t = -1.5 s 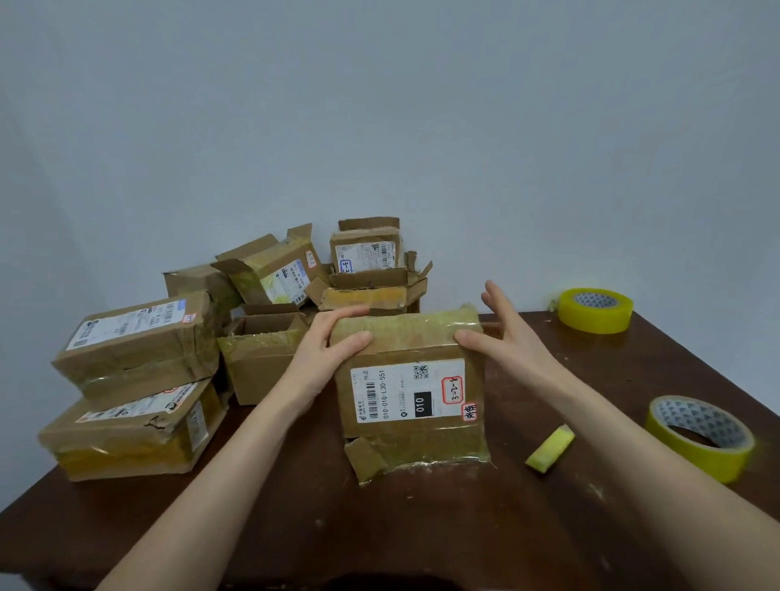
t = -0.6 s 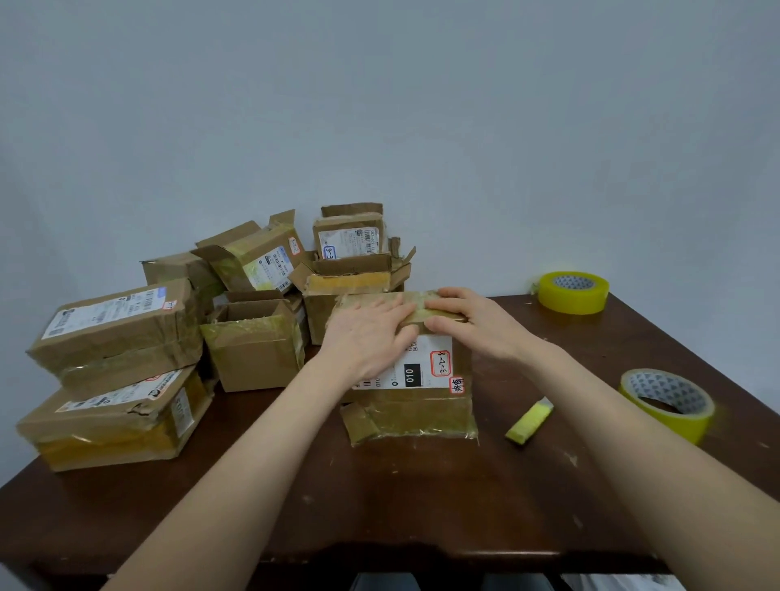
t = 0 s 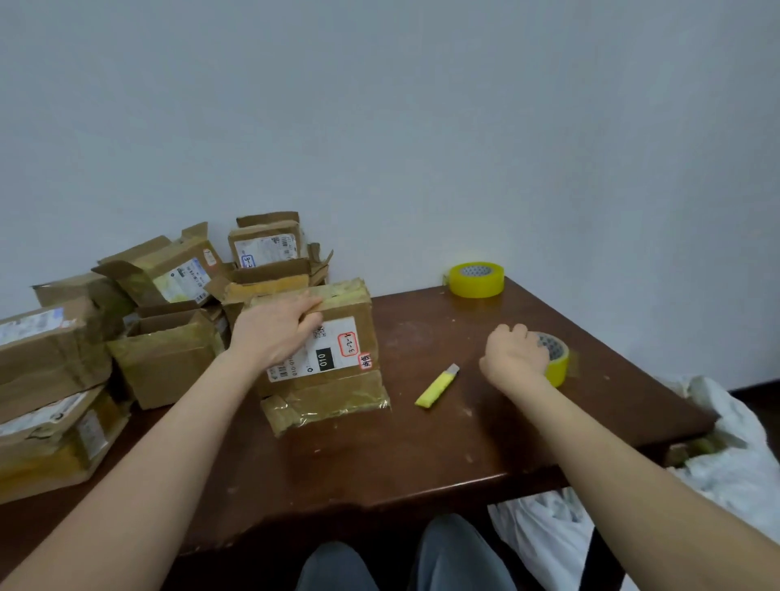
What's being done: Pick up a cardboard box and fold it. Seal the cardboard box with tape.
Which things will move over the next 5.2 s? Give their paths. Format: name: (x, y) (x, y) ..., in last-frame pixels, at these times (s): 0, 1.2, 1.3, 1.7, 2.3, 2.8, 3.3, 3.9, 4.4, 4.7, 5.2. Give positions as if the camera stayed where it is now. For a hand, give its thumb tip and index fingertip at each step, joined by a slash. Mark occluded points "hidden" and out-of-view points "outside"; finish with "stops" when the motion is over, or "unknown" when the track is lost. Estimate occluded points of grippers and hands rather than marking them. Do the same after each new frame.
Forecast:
cardboard box with black 010 label: (317, 347) (315, 346) (315, 346) (315, 346) (319, 348) (314, 340) (332, 335) (329, 341) (337, 342) (338, 338) (329, 334)
thin yellow tape roll: (545, 359) (270, 245) (272, 247) (284, 262) (290, 271) (294, 266) (361, 252) (337, 260) (334, 264) (356, 254) (393, 282)
left hand: (321, 305)/(323, 288) (257, 270)/(264, 279) (247, 270)/(254, 284) (224, 290)/(233, 294) (248, 337)/(264, 330) (310, 325)/(287, 282) (316, 322)/(299, 279) (303, 339)/(293, 304) (348, 330)/(333, 302) (347, 329)/(332, 290) (332, 329)/(331, 286)
right hand: (489, 357)/(506, 334) (286, 228)/(289, 235) (284, 228)/(278, 228) (266, 247)/(279, 242) (260, 257)/(275, 254) (305, 270)/(312, 252) (333, 245)/(337, 234) (325, 244)/(328, 229) (334, 254)/(340, 241) (348, 235)/(351, 223) (382, 262)/(381, 257)

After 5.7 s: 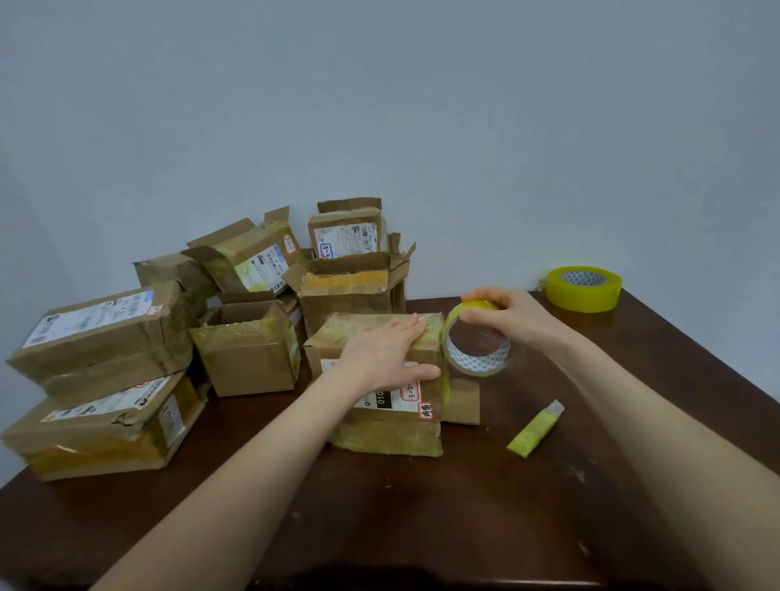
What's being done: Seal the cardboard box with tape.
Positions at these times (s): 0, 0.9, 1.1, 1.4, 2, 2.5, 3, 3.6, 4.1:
cardboard box with black 010 label: (378, 378) (378, 372) (379, 370) (376, 364) (383, 358) (379, 361) (379, 369) (383, 363) (382, 362)
thin yellow tape roll: (477, 339) (500, 354) (493, 359) (495, 359) (495, 359) (490, 356) (525, 374) (524, 378) (522, 381)
yellow utility knife: (535, 429) (535, 429) (535, 429) (535, 429) (536, 408) (454, 284) (446, 317) (452, 351) (463, 326)
left hand: (439, 365)/(427, 311) (448, 345)/(446, 300) (452, 348)/(451, 303) (475, 362)/(474, 329) (524, 412)/(513, 398) (454, 280)/(443, 289) (450, 318)/(438, 324) (455, 346)/(449, 358) (456, 343)/(464, 321)
right hand: (457, 313)/(459, 300) (474, 334)/(479, 320) (484, 334)/(491, 312) (517, 311)/(512, 303) (557, 292)/(541, 291) (470, 326)/(481, 316) (493, 343)/(489, 333) (505, 349)/(498, 348) (505, 343)/(500, 349)

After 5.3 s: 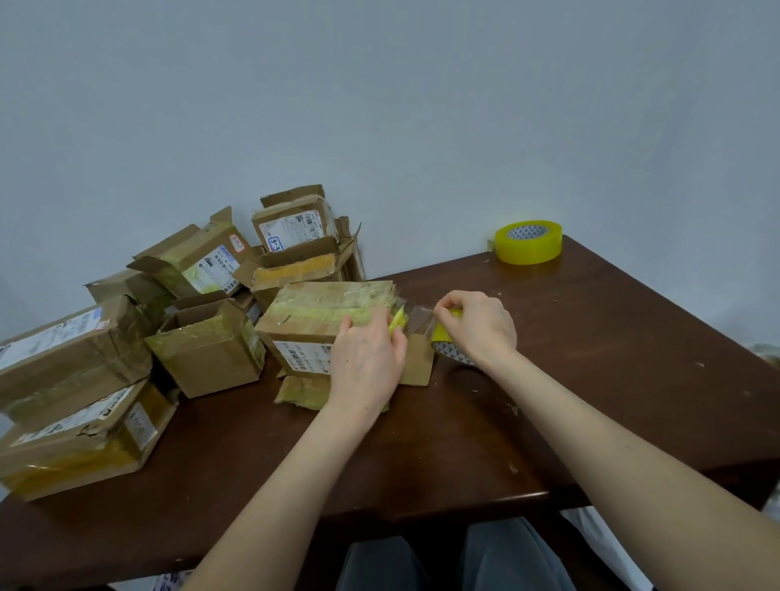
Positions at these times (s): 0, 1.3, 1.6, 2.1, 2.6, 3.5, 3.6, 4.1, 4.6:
thin yellow tape roll: (452, 338) (450, 338) (452, 337) (505, 297) (564, 285) (542, 292) (545, 299) (575, 313) (575, 313)
yellow utility knife: (397, 319) (396, 323) (401, 323) (468, 349) (492, 356) stops
left hand: (400, 320)/(392, 317) (395, 327)/(389, 323) (400, 328)/(394, 324) (454, 362)/(448, 361) (545, 269)/(537, 245) (514, 279)/(495, 293) (494, 317)/(475, 315) (496, 308)/(495, 303) (312, 292)/(294, 309)
right hand: (442, 302)/(435, 310) (439, 306)/(436, 314) (442, 305)/(438, 313) (498, 260)/(492, 265) (550, 253)/(546, 259) (530, 276)/(530, 258) (537, 284)/(537, 265) (516, 232)/(507, 224) (346, 298)/(376, 276)

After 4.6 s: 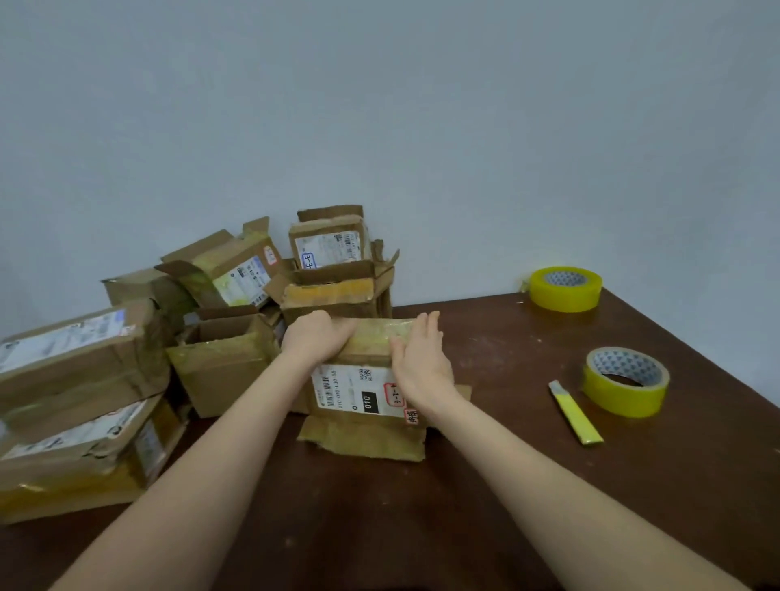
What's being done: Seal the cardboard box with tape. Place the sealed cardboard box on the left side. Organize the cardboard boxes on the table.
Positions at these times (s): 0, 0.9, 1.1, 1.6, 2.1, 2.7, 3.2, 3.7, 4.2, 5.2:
cardboard box with black 010 label: (362, 378) (423, 331) (438, 365) (521, 386) (489, 318) (464, 349) (479, 299) (490, 266) (492, 250) (492, 250)
small cardboard box with blue-marked label: (329, 240) (329, 240) (329, 240) (329, 240) (329, 240) (329, 240) (329, 240) (329, 240) (335, 243) (427, 269)
left hand: (353, 320)/(329, 334) (368, 322)/(347, 281) (396, 369)/(365, 330) (465, 352)/(443, 351) (434, 351)/(408, 305) (434, 354)/(412, 311) (436, 293)/(442, 288) (461, 274)/(467, 250) (312, 219)/(293, 205) (397, 312)/(375, 291)
right hand: (395, 332)/(424, 311) (456, 326)/(472, 325) (486, 371)/(502, 348) (597, 366)/(597, 360) (537, 354)/(558, 343) (530, 292)/(531, 304) (547, 250)/(549, 238) (514, 280)/(506, 245) (371, 229)/(387, 215) (439, 248)/(455, 258)

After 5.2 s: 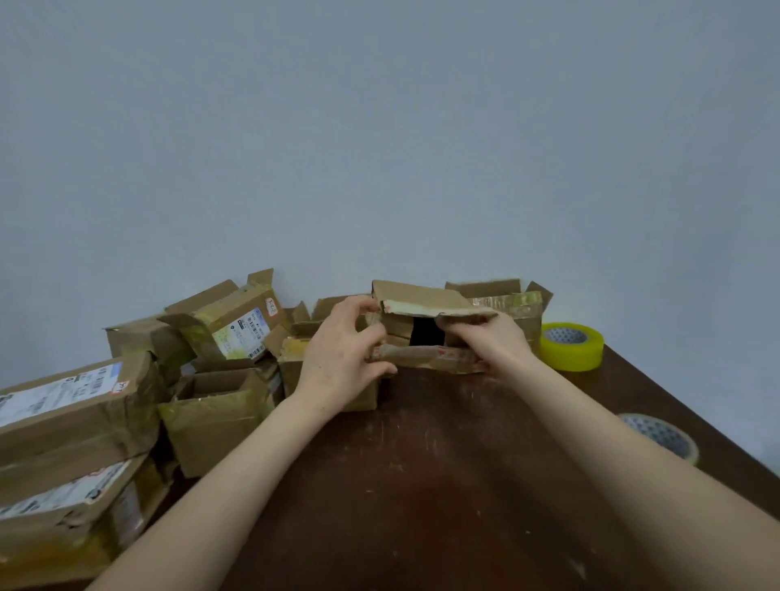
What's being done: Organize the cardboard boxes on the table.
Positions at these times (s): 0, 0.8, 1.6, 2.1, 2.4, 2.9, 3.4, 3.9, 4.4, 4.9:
small cardboard box with blue-marked label: (424, 329) (424, 385) (495, 374) (515, 353) (513, 354) (505, 327) stops
open cardboard box with orange tape: (305, 363) (305, 363) (305, 363) (305, 363) (305, 363) (336, 367) (360, 380) (487, 378) (532, 390) (533, 379)
open cardboard box with red tape strip: (331, 310) (331, 310) (331, 310) (331, 310) (331, 310) (331, 310) (331, 310) (331, 310) (331, 310) (348, 338)
left hand: (391, 376)/(370, 355) (398, 369)/(384, 395) (439, 339)/(445, 350) (473, 317)/(484, 334) (448, 318)/(452, 333) (333, 359)/(317, 322) (306, 401)/(326, 393) (450, 374)/(470, 366) (497, 367)/(522, 331) (328, 325)/(325, 308)
right hand: (434, 313)/(451, 320) (474, 358)/(480, 377) (522, 340)/(523, 346) (530, 343)/(562, 340) (538, 340)/(552, 333) (384, 339)/(381, 349) (427, 369)/(419, 372) (568, 345)/(561, 350) (560, 314)/(553, 291) (378, 318)/(398, 320)

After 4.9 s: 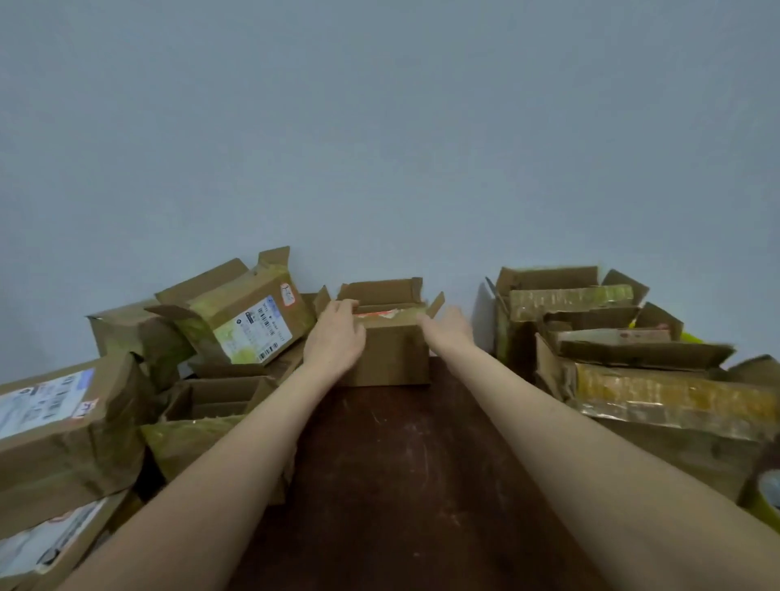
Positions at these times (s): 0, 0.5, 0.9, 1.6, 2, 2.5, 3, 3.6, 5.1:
open cardboard box with red tape strip: (383, 338) (393, 342) (413, 324) (433, 338) (431, 336) (456, 343) stops
open cardboard box with yellow-stained label: (235, 318) (235, 318) (235, 318) (235, 318) (235, 318) (235, 318) (245, 320) (382, 337) (465, 395)
left hand: (358, 321)/(354, 299) (390, 343)/(377, 306) (387, 361)/(402, 340) (401, 347)/(384, 321) (408, 360)/(392, 325) (253, 349)/(240, 303) (245, 309)/(217, 296) (331, 348)/(337, 345) (219, 371)/(230, 352)
right hand: (420, 312)/(442, 314) (452, 312)/(455, 321) (474, 289)/(469, 264) (457, 324)/(443, 304) (452, 327)/(438, 276) (305, 356)/(320, 323) (309, 329)/(325, 296) (479, 318)/(482, 297) (266, 367)/(306, 375)

